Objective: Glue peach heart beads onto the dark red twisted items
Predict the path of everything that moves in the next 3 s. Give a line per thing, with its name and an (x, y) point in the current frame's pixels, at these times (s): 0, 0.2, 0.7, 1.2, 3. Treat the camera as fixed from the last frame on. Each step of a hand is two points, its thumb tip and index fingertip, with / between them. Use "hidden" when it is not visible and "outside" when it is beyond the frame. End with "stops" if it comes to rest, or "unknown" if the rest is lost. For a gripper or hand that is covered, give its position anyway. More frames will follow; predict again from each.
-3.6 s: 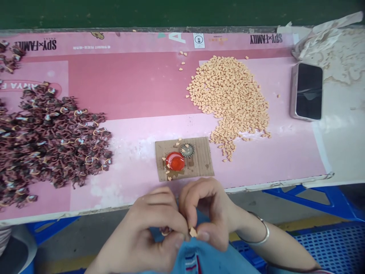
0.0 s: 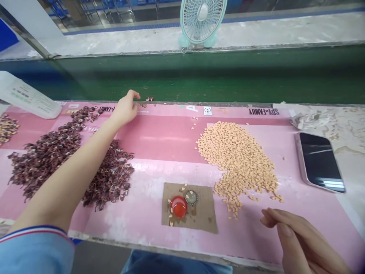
peach heart bead: hidden hidden hidden (241, 205) (176, 242)
left hand: (135, 104)/(138, 96) (129, 141)/(131, 138) (125, 159)/(126, 153) unknown
right hand: (272, 225)/(266, 220) (274, 220)/(271, 210) (261, 210)/(259, 205) (248, 212)/(253, 222) unknown

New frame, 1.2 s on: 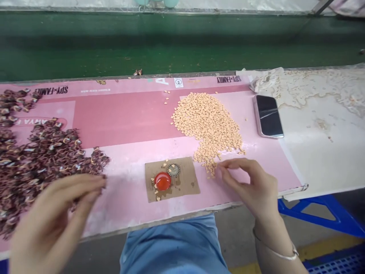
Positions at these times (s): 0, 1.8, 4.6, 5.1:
dark red twisted item: hidden hidden (94, 74) (98, 64)
peach heart bead: (216, 165) (163, 213) hidden hidden

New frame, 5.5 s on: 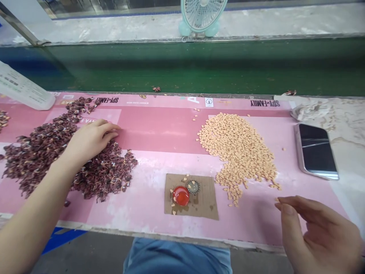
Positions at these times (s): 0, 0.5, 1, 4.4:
left hand: (114, 130)/(118, 130) (111, 127)/(113, 128) (136, 115)/(140, 121) (138, 197)/(138, 197)
right hand: (276, 204)/(279, 202) (253, 190)/(250, 182) (259, 178)/(255, 175) (281, 186)/(274, 189)

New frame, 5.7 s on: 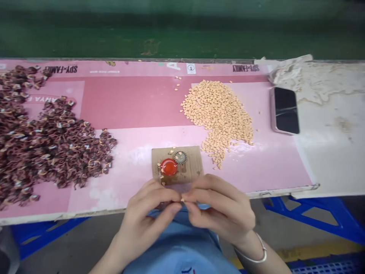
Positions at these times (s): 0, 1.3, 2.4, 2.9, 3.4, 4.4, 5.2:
dark red twisted item: (164, 205) (139, 174) (134, 138) (124, 43) stops
dark red twisted item: hidden hidden hidden hidden (104, 167) (133, 179) (143, 181)
peach heart bead: (182, 200) (178, 167) hidden hidden hidden hidden hidden
peach heart bead: hidden hidden hidden hidden hidden (214, 161) (177, 167)
left hand: (175, 198)/(179, 204) (148, 185)/(157, 172) (148, 141)/(150, 138) (127, 38)/(117, 43) (113, 167)/(97, 172) (137, 184)/(130, 176) (144, 184)/(142, 174)
right hand: (190, 194)/(183, 204) (183, 165)/(177, 170) (207, 170)/(198, 152) unknown

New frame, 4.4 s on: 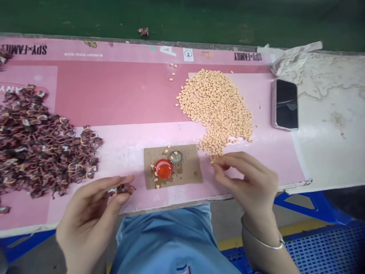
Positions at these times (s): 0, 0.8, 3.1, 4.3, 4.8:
dark red twisted item: (121, 189) (133, 189) (149, 31) stops
dark red twisted item: hidden hidden hidden (117, 203) (145, 213)
peach heart bead: (212, 161) (173, 169) hidden hidden hidden
peach heart bead: hidden hidden hidden (216, 188) (165, 217)
left hand: (128, 190)/(118, 183) (135, 191)/(131, 181) (87, 135)/(86, 131) (130, 202)/(135, 188) (163, 210)/(166, 218)
right hand: (215, 160)/(213, 165) (180, 165)/(176, 175) (248, 157)/(244, 153) (216, 179)/(218, 190) (171, 207)/(167, 220)

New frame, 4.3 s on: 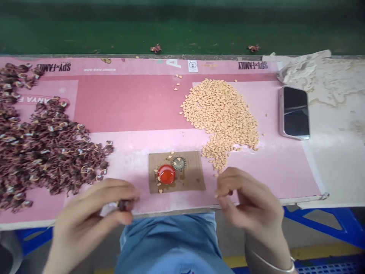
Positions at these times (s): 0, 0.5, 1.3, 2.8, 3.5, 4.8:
dark red twisted item: (123, 205) (149, 216) (145, 217) (138, 210) (150, 199) (116, 58)
peach heart bead: (217, 196) (165, 222) (159, 218) (175, 177) (175, 181) hidden
left hand: (134, 204)/(139, 192) (164, 214)/(167, 223) (156, 212)/(157, 224) (140, 213)/(150, 198) (143, 197)/(149, 187) (118, 58)/(108, 54)
right hand: (218, 188)/(218, 198) (172, 212)/(167, 224) (168, 211)/(159, 216) (181, 175)/(176, 180) (179, 179)/(172, 187) (237, 160)/(234, 159)

